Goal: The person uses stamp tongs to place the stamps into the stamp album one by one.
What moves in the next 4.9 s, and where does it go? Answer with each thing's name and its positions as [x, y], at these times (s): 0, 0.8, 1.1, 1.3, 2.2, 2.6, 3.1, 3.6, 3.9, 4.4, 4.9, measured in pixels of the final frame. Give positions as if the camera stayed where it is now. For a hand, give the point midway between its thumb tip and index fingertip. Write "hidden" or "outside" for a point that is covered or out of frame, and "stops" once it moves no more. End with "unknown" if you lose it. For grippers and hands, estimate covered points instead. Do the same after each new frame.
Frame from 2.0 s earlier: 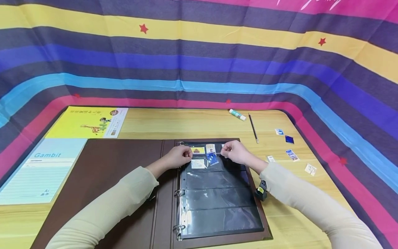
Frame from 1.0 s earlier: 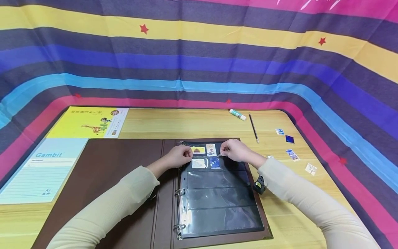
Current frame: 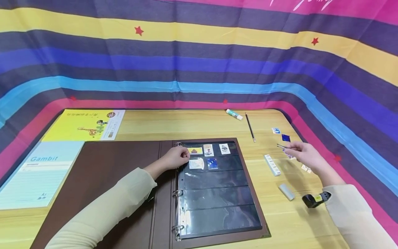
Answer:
metal stamp tongs: [284, 147] [293, 158] [297, 150] [296, 149] [279, 135] [239, 137] [228, 142] [231, 153] [231, 152] [229, 153] [235, 146]
blue, white and red patterned stamp: [290, 156] [285, 152] [285, 152] [285, 152] [269, 141] [232, 144] [221, 149] [225, 160] [225, 160] stops
right hand: [287, 150] [299, 161] [300, 153] [298, 152] [282, 137] [243, 138] [230, 143] [234, 153] [233, 151] [231, 153] [235, 149]

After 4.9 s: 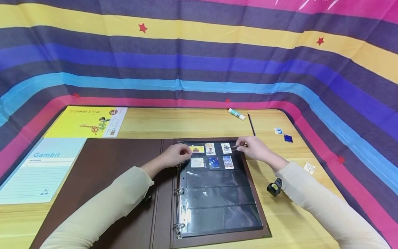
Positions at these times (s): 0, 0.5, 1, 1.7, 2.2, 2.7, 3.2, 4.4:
metal stamp tongs: [237, 146] [269, 148] [310, 164] [306, 170] [311, 169] [307, 169] [310, 157] [208, 161]
cream stamp with tree drawing: [309, 168] [309, 168] [309, 168] [300, 167] [297, 167] [297, 168] [297, 158] [200, 168]
left hand: [189, 156] [191, 175] [192, 176] [191, 176] [190, 174] stops
right hand: [238, 149] [271, 151] [313, 168] [308, 174] [315, 174] [314, 174] [316, 161] [210, 162]

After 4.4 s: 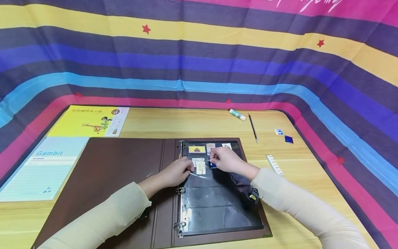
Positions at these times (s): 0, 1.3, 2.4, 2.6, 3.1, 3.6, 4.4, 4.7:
metal stamp tongs: [209, 161] [232, 147] [294, 145] [291, 147] [292, 144] [290, 146] [267, 138] [240, 144]
cream stamp with tree drawing: [201, 167] [197, 178] stops
dark blue square stamp: [289, 139] [289, 139] [288, 140] [284, 142] [281, 145] [281, 147] [257, 142] [231, 151]
right hand: [211, 162] [232, 150] [297, 148] [293, 150] [294, 148] [295, 148] [271, 139] [244, 145]

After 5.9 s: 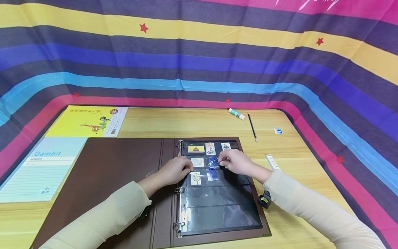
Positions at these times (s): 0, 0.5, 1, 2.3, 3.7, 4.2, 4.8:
metal stamp tongs: [218, 165] [217, 168] [235, 149] [283, 135] [289, 143] [289, 145] [286, 138]
white stamp with light blue picture: [278, 131] [278, 131] [278, 131] [278, 132] [279, 142] [279, 144] [273, 138]
right hand: [220, 165] [219, 168] [239, 149] [286, 138] [295, 146] [295, 149] [291, 140]

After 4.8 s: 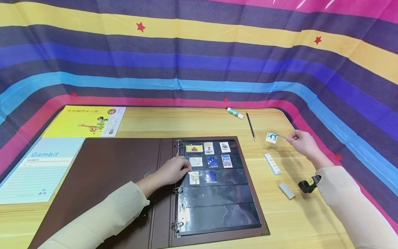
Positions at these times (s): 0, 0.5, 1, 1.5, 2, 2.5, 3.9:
metal stamp tongs: [284, 137] [243, 147] [234, 160] [237, 166] [237, 166] [236, 164] [277, 147]
white stamp with light blue picture: [272, 138] [233, 152] [224, 167] [228, 173] [228, 174] stops
right hand: [289, 139] [248, 148] [237, 161] [241, 167] [240, 167] [239, 164] [282, 151]

